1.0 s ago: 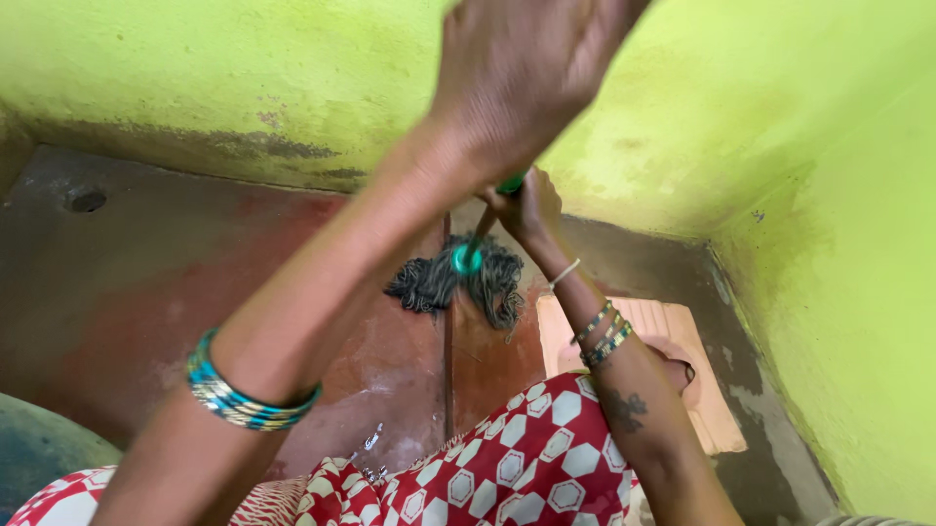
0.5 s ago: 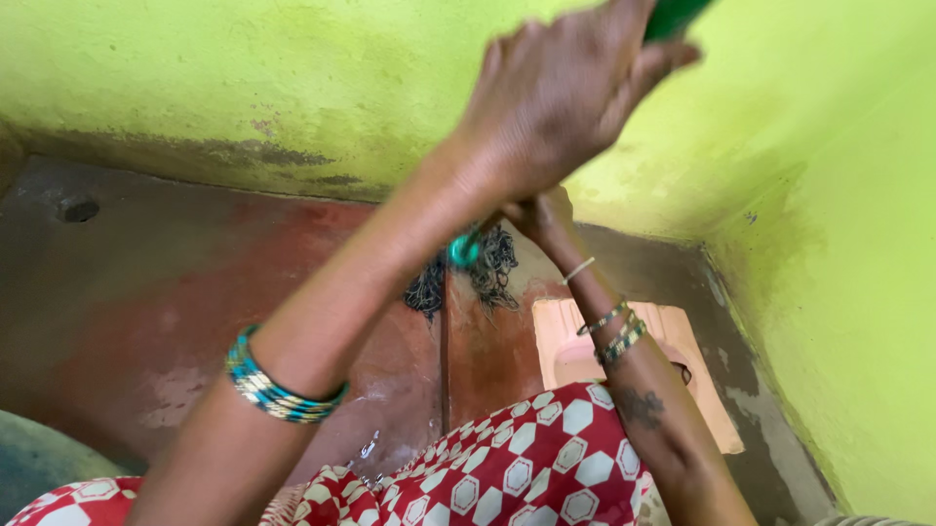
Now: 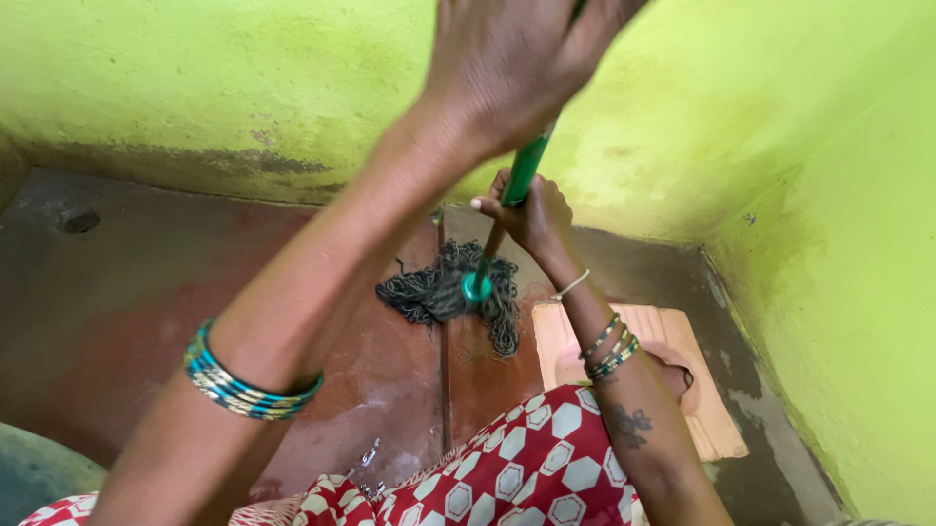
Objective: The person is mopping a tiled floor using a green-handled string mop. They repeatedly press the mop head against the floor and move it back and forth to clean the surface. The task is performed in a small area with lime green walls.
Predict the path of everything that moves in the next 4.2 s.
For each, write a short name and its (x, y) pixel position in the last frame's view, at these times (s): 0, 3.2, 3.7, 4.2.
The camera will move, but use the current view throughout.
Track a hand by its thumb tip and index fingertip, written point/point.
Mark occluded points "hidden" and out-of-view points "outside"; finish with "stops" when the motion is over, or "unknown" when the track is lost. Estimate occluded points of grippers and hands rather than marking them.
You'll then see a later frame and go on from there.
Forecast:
green-handled string mop: (494, 240) (506, 245) (514, 243) (510, 250)
left hand: (622, 9)/outside (629, 39)/outside (619, 62)/(618, 1) (586, 16)/(566, 27)
right hand: (472, 199)/(499, 205) (490, 198)/(514, 207) (492, 206)/(520, 214) (487, 203)/(510, 215)

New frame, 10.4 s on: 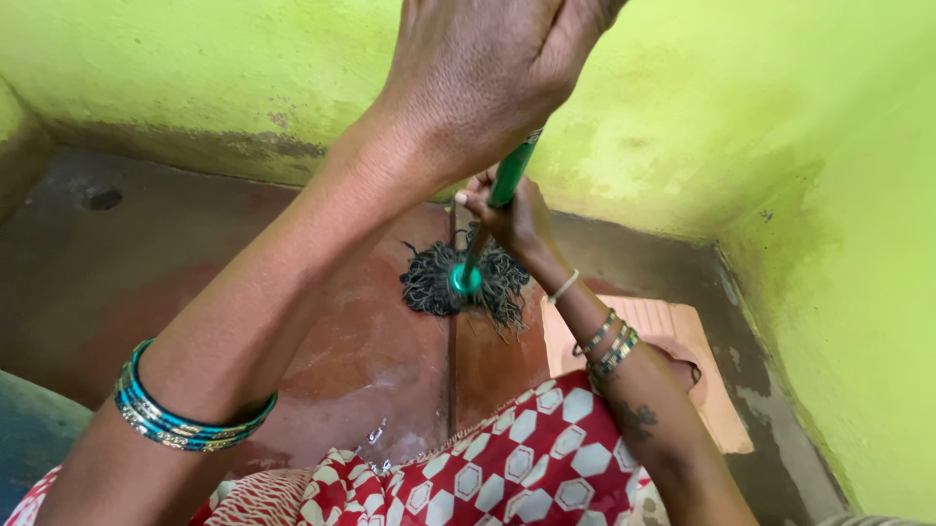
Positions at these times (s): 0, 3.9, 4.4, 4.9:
green-handled string mop: (478, 243) (533, 275) (539, 277) (540, 279)
right hand: (461, 201)/(478, 203) (511, 219)/(528, 228) (532, 214)/(541, 215) (516, 233)/(534, 239)

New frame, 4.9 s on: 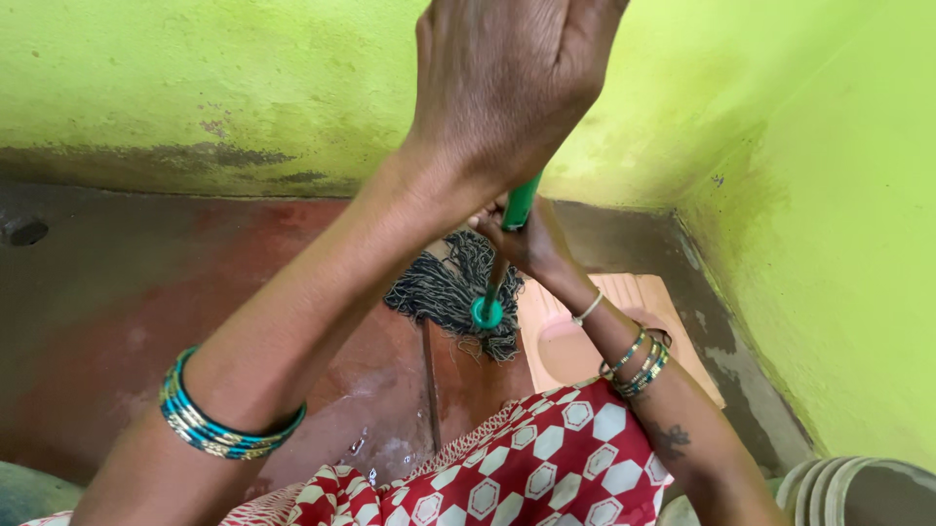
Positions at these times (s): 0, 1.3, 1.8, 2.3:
green-handled string mop: (499, 270) (513, 243) (517, 270) (501, 243)
left hand: outside/(577, 16) (604, 13)/(590, 15) unknown
right hand: (473, 225)/(492, 229) (494, 195)/(506, 198) (487, 219)/(510, 227) (477, 193)/(492, 197)

